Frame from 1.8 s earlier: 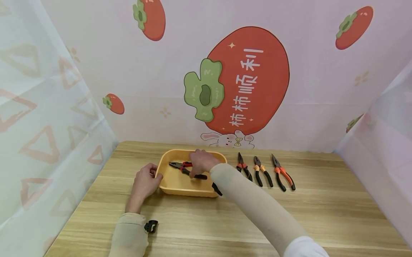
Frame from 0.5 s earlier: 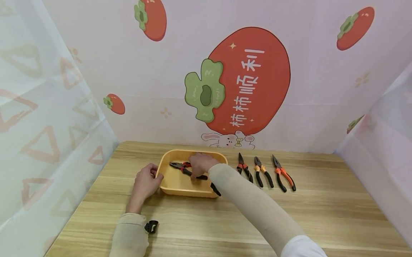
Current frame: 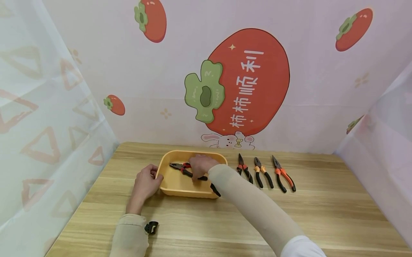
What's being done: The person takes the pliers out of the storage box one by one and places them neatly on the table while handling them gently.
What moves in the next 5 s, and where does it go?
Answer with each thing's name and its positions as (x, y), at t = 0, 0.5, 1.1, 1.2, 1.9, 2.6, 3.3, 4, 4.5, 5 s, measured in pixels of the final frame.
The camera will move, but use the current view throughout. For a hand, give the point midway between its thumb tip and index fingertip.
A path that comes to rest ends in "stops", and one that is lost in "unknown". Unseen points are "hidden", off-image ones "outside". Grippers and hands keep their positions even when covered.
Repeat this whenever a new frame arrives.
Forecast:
right hand: (188, 174) (191, 177) (192, 177) (192, 177) (193, 179) stops

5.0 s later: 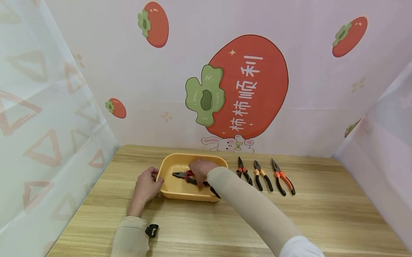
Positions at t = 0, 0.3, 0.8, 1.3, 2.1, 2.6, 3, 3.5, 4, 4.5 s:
red and black combination pliers: (191, 177) (191, 177) (192, 174) (191, 173) (192, 170) (195, 169) (199, 170) (206, 169) (213, 169) (220, 168)
right hand: (194, 183) (194, 183) (193, 180) (192, 178) (194, 174) (197, 174) (201, 175) (207, 174) (214, 174) (221, 175)

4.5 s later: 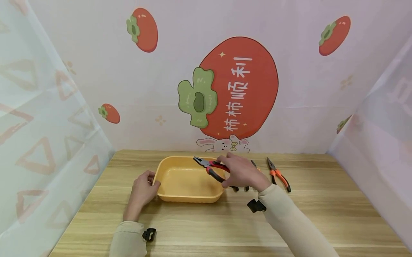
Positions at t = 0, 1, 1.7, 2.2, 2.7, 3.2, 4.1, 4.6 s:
red and black combination pliers: (214, 168) (226, 172) (237, 171) (245, 170) (254, 169) (264, 168) (281, 167) (289, 167)
right hand: (216, 175) (227, 178) (240, 176) (248, 176) (256, 176) (266, 174) (282, 174) (290, 173)

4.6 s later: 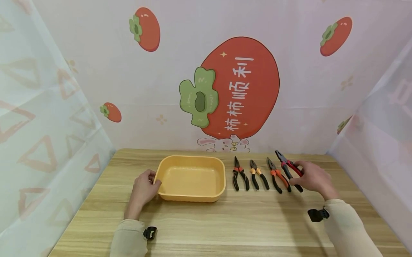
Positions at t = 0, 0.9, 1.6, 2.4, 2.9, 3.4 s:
red and black combination pliers: (290, 167) (297, 169) stops
right hand: (290, 173) (296, 176) (298, 177) stops

